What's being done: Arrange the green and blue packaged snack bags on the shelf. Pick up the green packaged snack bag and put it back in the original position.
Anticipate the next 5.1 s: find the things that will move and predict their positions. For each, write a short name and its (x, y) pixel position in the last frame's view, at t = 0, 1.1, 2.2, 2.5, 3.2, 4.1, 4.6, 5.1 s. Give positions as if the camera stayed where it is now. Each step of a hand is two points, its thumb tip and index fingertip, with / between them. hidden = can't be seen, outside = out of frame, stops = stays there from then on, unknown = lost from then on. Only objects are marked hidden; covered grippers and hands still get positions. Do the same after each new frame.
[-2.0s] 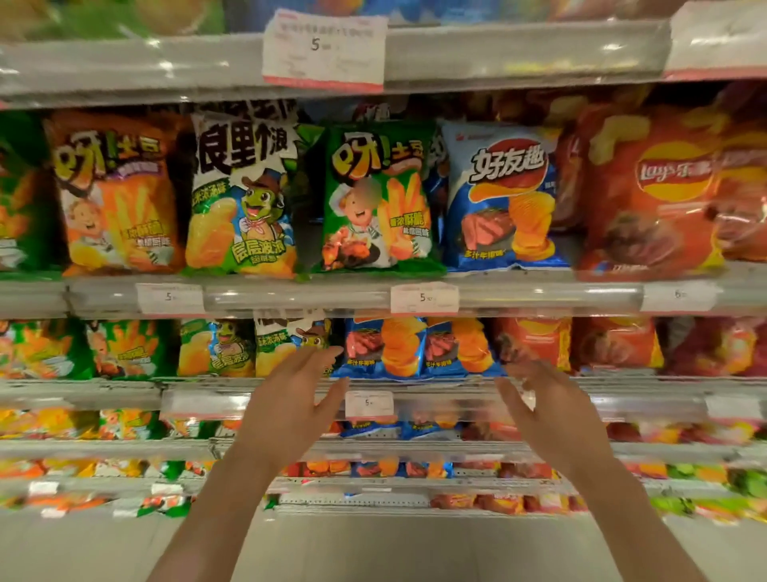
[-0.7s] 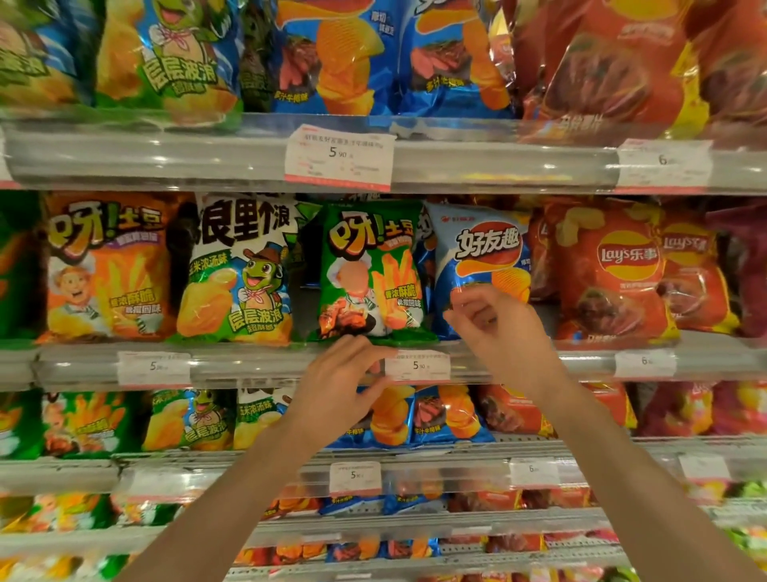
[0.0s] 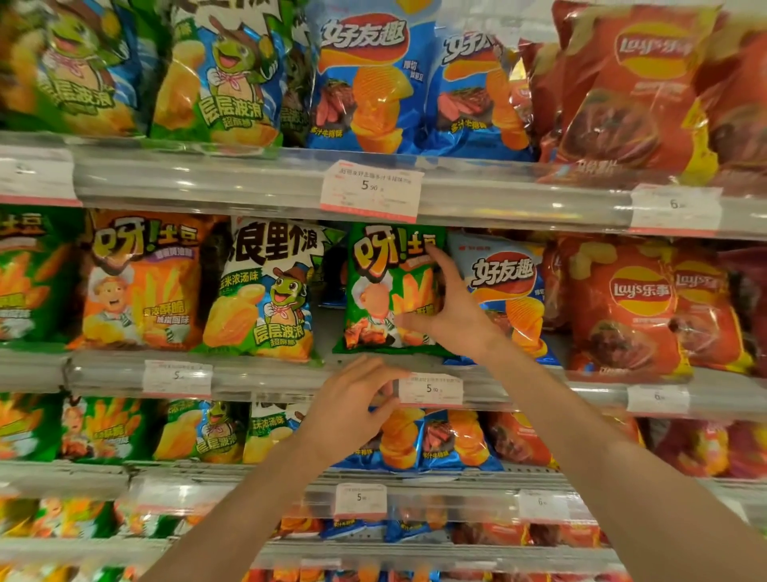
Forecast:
blue ridged chip bag: (505, 295) (505, 295) (496, 291) (490, 292) (489, 293) (500, 291) stops
left hand: (397, 399)/(409, 371) (400, 400)/(409, 371) (414, 404)/(417, 375) (412, 401)/(416, 375) (411, 403)/(415, 376) (374, 464)/(353, 415) (379, 409)/(362, 358) (363, 310)/(355, 270)
right hand: (399, 322)/(427, 249) (402, 296)/(427, 245) (486, 323)/(537, 259) (480, 339)/(512, 268) (475, 346)/(501, 278) (478, 486)/(500, 425) (527, 421)/(529, 386) (413, 310)/(425, 286)

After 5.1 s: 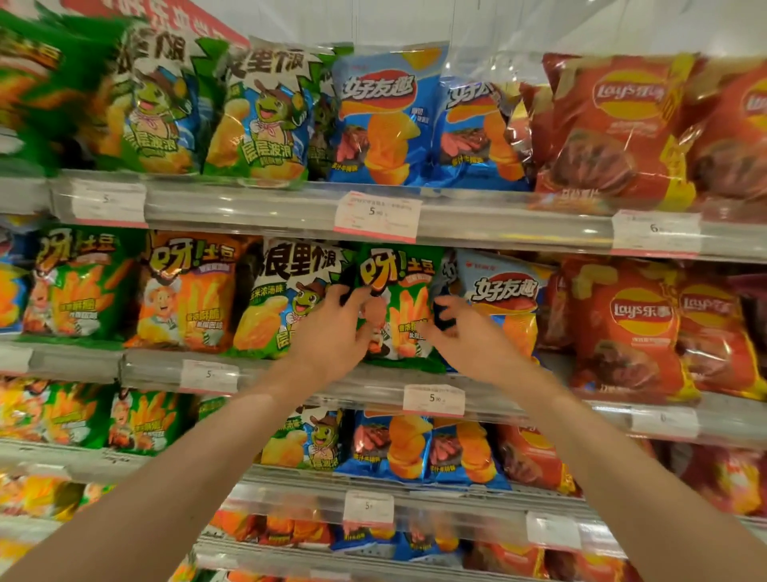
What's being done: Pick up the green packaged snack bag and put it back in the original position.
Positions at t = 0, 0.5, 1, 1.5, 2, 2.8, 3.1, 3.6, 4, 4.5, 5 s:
green potato stick snack bag: (400, 305) (396, 298) (431, 325) (430, 391) (196, 423) outside outside outside outside outside outside
blue ridged chip bag: (10, 278) (10, 278) (10, 278) (10, 278) (10, 278) (10, 278) (10, 278) (10, 278) (42, 277) (7, 271) (12, 296)
left hand: (372, 321)/(367, 286) (372, 308)/(363, 277) (403, 318)/(378, 295) (403, 392)/(382, 354) (137, 440)/(156, 384) outside outside outside outside outside outside
right hand: (417, 322)/(431, 302) (407, 301)/(425, 286) (456, 323)/(451, 330) (469, 388)/(443, 394) (228, 424)/(239, 417) outside outside/(4, 294) outside outside/(41, 277) outside/(1, 252) outside/(21, 282)

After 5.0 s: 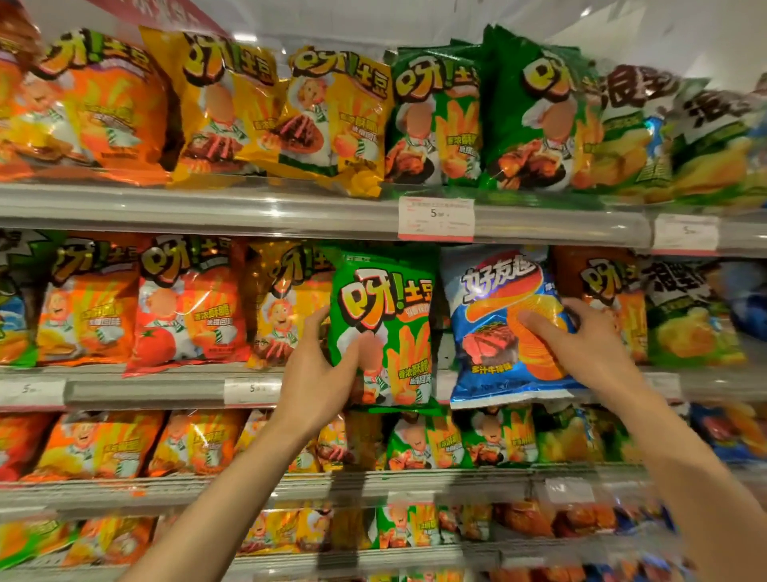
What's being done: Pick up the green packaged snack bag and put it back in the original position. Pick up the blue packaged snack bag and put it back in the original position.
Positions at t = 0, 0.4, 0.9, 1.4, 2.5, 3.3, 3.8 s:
green potato stick snack bag: (383, 326) (404, 301) (403, 305) (406, 304) (387, 302) stops
blue ridged chip bag: (509, 324) (535, 327) (528, 331) (521, 347) outside outside outside
left hand: (362, 333)/(335, 303) (392, 293)/(370, 275) (388, 302)/(378, 287) (388, 311)/(365, 276) (764, 480)/(720, 443) outside outside
right hand: (519, 312)/(533, 311) (556, 321)/(569, 313) (546, 329)/(545, 317) (540, 349)/(542, 337) outside outside outside

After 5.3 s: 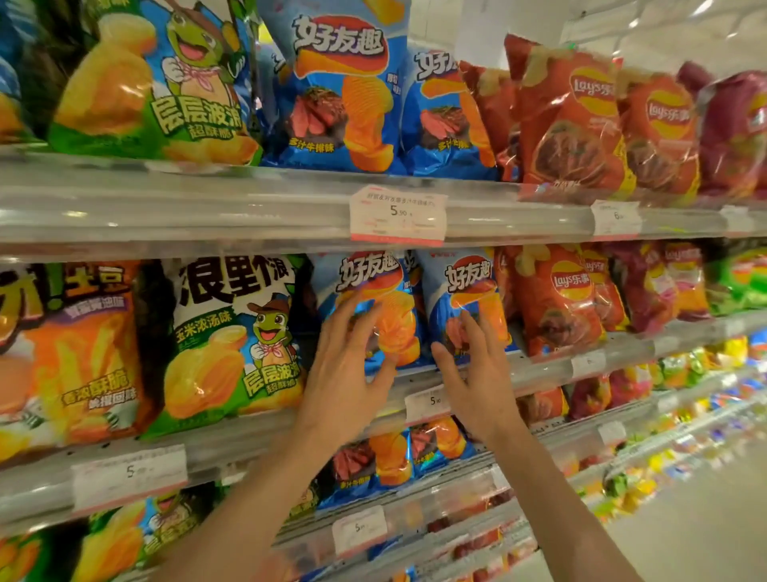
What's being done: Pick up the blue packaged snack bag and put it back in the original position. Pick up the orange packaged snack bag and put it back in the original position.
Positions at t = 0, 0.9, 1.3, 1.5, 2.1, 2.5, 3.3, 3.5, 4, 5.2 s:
orange potato stick snack bag: (66, 358) (66, 358) (66, 358) (66, 358) (58, 348) (25, 354) outside outside hidden hidden
left hand: (394, 356)/(381, 302) (184, 564)/(169, 503) outside outside outside outside outside outside unknown
right hand: (438, 345)/(459, 310) (350, 532)/(357, 476) (214, 451)/(233, 408) (118, 409)/(138, 376) (84, 405)/(142, 350) (61, 369)/(123, 345) outside outside unknown

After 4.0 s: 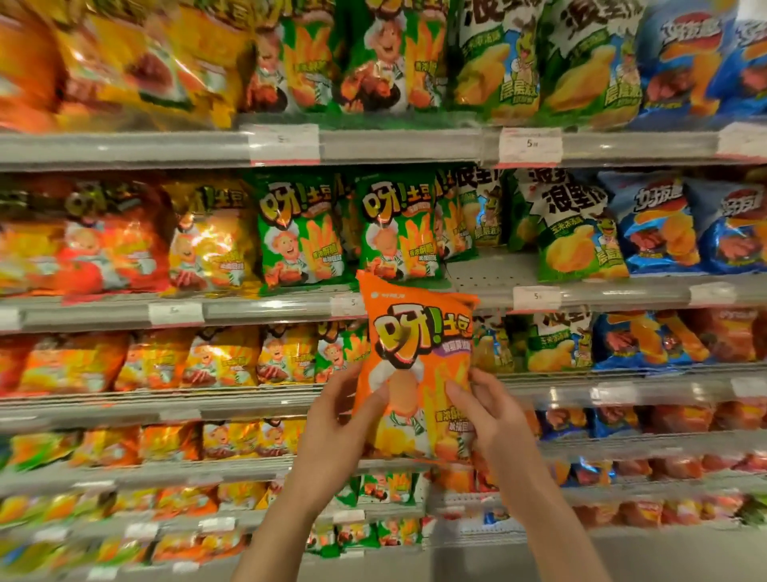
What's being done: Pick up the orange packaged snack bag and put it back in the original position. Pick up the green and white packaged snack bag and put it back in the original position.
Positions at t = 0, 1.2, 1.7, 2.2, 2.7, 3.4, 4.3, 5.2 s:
orange potato stick snack bag: (417, 367) outside outside outside outside outside outside hidden
green and white corn chip bag: hidden outside outside outside outside outside outside (125, 403)
left hand: (384, 388)/(372, 362) outside outside outside outside outside outside (153, 391)/(174, 344)
right hand: (447, 388)/(452, 368) outside/(3, 246) outside outside outside outside outside (182, 407)/(208, 392)

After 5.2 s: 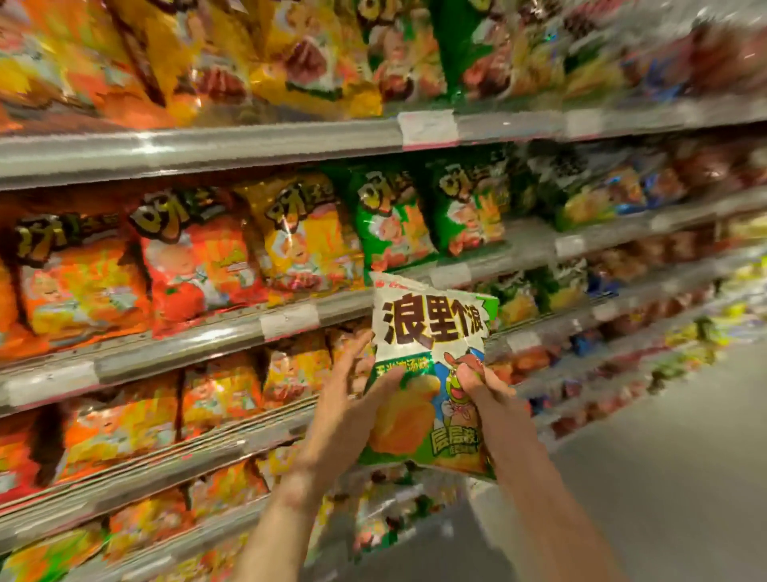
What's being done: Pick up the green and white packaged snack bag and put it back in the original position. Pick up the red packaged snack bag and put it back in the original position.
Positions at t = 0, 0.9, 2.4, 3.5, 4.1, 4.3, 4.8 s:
green and white corn chip bag: (429, 374) (645, 243) (537, 195) stops
left hand: (403, 371)/(381, 330) (626, 231)/(606, 213) (545, 195)/(517, 174) (546, 194)/(526, 172) (563, 250)/(549, 227) (568, 282)/(552, 259) (498, 313)/(474, 295)
right hand: (460, 369)/(446, 359) (663, 239)/(653, 242) (576, 198)/(583, 173) (551, 208)/(549, 180) (607, 238)/(588, 224) (607, 261)/(589, 247) (575, 289)/(557, 281)

